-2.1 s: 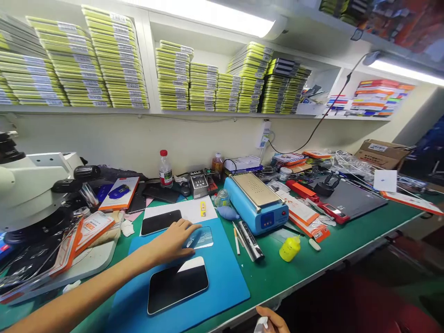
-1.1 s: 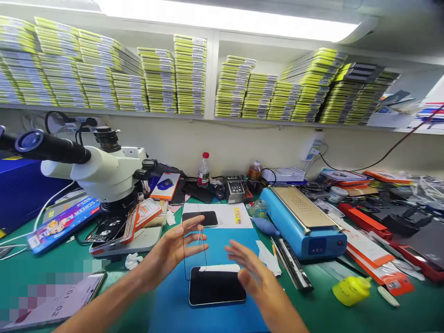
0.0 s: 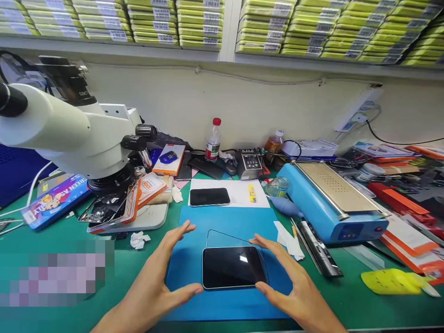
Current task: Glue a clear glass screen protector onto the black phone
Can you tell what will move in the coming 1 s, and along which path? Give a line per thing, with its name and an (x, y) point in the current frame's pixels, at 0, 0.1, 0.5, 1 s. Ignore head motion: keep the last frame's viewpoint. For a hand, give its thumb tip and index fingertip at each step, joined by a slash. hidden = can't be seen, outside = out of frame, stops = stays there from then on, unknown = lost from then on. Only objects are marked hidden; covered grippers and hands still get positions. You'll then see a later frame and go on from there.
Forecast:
left hand: (198, 274)/(185, 220) (202, 278)/(189, 220) (203, 287)/(203, 224) (205, 284)/(207, 226)
right hand: (258, 274)/(255, 235) (256, 274)/(252, 236) (255, 276)/(248, 239) (254, 278)/(247, 241)

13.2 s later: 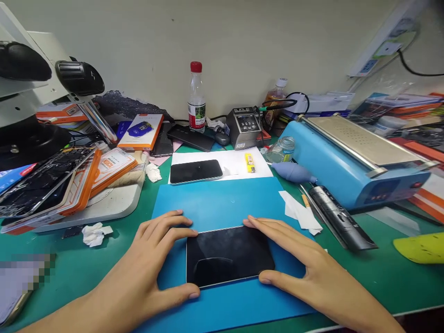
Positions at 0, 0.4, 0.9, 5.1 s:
right hand: (259, 268)/(250, 219) (258, 272)/(249, 219) (259, 274)/(255, 209) unknown

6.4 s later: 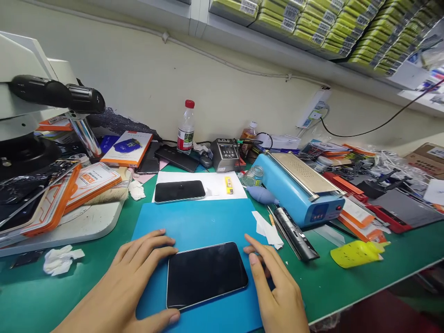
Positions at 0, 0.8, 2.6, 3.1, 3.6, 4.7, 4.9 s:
left hand: (173, 298)/(175, 250) (160, 293)/(172, 251) unknown
right hand: (253, 255)/(245, 235) (220, 247)/(217, 242) (230, 246)/(220, 235) unknown

